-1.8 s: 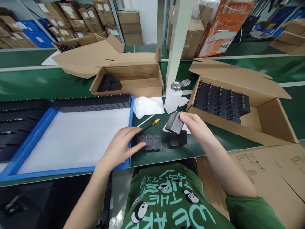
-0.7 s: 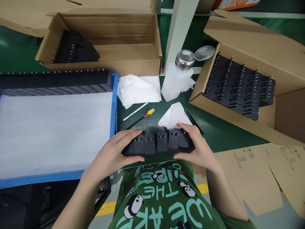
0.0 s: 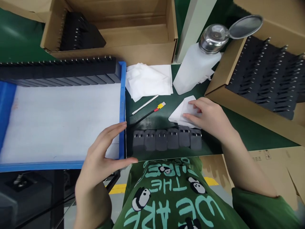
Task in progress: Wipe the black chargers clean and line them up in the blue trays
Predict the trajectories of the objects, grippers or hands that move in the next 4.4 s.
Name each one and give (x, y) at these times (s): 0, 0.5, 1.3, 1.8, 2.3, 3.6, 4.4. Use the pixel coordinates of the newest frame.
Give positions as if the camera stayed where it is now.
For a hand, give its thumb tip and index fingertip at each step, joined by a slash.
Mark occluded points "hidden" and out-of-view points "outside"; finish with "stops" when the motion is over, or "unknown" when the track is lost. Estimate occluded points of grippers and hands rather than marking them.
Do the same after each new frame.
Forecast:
white cleaning wipe: (184, 113) (213, 117) (184, 104) stops
black tweezers: hidden hidden hidden (253, 152) (202, 164) (195, 168) (195, 171)
left hand: (137, 156)/(128, 125) (139, 155)/(133, 129) (181, 101)/(182, 77) (151, 141)/(168, 146) (153, 142)/(165, 146) (151, 148)/(163, 144) (152, 150)/(163, 144)
right hand: (186, 114)/(189, 107) (213, 113)/(223, 109) (217, 114)/(210, 105) (231, 142)/(236, 138) (185, 163)/(180, 156) (180, 162)/(177, 157) (186, 169)/(176, 160)

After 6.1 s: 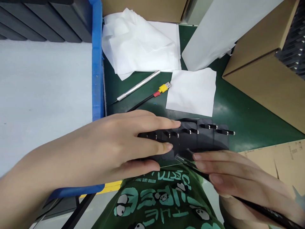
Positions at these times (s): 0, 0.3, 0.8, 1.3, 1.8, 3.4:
black tweezers: hidden (238, 199) (236, 201) (234, 197) (234, 196) outside
left hand: (154, 164)/(174, 151) (153, 164)/(180, 152) (155, 162)/(177, 151) (156, 155)/(172, 148) (155, 154)/(172, 149) (149, 157)/(164, 154)

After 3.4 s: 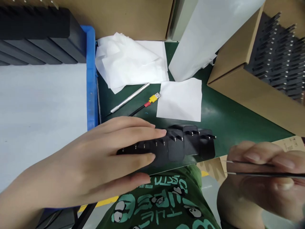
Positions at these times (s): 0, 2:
black tweezers: (267, 170) outside
left hand: (139, 166)/(152, 162) (141, 146)/(151, 144)
right hand: (274, 170)/(281, 166) (275, 134)/(291, 131)

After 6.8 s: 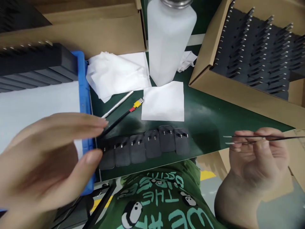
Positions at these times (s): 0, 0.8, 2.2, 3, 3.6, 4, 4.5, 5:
white cleaning wipe: (163, 102) (163, 102) (163, 102) (163, 102) (163, 102) (163, 102) (163, 102) (163, 93)
black tweezers: (262, 139) (200, 118) (229, 87) (192, 38) outside (229, 56) (210, 104) (211, 113)
white pump bottle with metal cap: (168, 39) (168, 39) (168, 39) (168, 39) (168, 39) (168, 39) (159, 46) (157, 48)
right hand: (255, 140)/(261, 133) (208, 121)/(194, 115) (203, 87)/(200, 83) (176, 51)/(182, 49) (212, 8)/(215, 21) (255, 82)/(234, 79) (212, 106)/(195, 100) (160, 88)/(165, 86)

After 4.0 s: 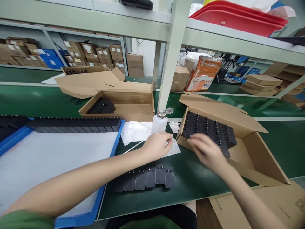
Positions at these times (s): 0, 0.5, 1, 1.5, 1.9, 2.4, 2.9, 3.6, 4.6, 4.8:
white cleaning wipe: (173, 148) (173, 148) (159, 147) (179, 126) (178, 119) (168, 118) (168, 118) (164, 118) (175, 127) (177, 129)
black tweezers: (184, 131) (183, 150) (184, 154) (185, 158) stops
white pump bottle with metal cap: (159, 123) (160, 124) (160, 125) (161, 126) (160, 122) (157, 109) (154, 105) (144, 97) (160, 118) (163, 122)
left hand: (172, 139)/(170, 138) (164, 130)/(158, 117) (162, 130)/(159, 113) (165, 130)/(159, 109) (163, 127)/(166, 109) (151, 115)/(172, 103) (154, 109)/(174, 104) (157, 102)/(173, 105) (162, 124)/(173, 106) (167, 127)/(171, 106)
right hand: (195, 142)/(188, 140) (188, 154)/(179, 149) (160, 141)/(162, 140) (180, 119)/(181, 118) (175, 109)/(172, 110) (171, 110)/(168, 110) (172, 109)/(170, 108) (170, 107)/(167, 107) (179, 116)/(176, 112) (180, 122)/(179, 114)

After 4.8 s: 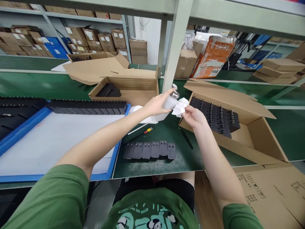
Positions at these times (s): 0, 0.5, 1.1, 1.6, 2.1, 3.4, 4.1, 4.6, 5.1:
row of black chargers: (150, 151) (150, 151) (150, 149) (151, 147) (147, 145) (147, 145) (155, 153) (153, 153) (151, 152)
white cleaning wipe: (180, 107) (181, 108) (167, 153) (150, 154) (181, 152) (161, 118) (147, 139) (144, 139) (142, 140)
left hand: (170, 109)/(175, 88) (169, 111)/(161, 89) (138, 158)/(143, 135) (136, 156)/(142, 134) (128, 158)/(134, 130) (138, 174)/(150, 168) (153, 172)/(171, 158) (155, 174)/(171, 158) (155, 175)/(171, 158)
right hand: (184, 105)/(183, 98) (186, 109)/(184, 100) (172, 164)/(165, 149) (136, 165)/(132, 155) (179, 169)/(173, 150) (159, 119)/(151, 113) (154, 134)/(143, 137) (153, 137)/(141, 139) (147, 137)/(142, 138)

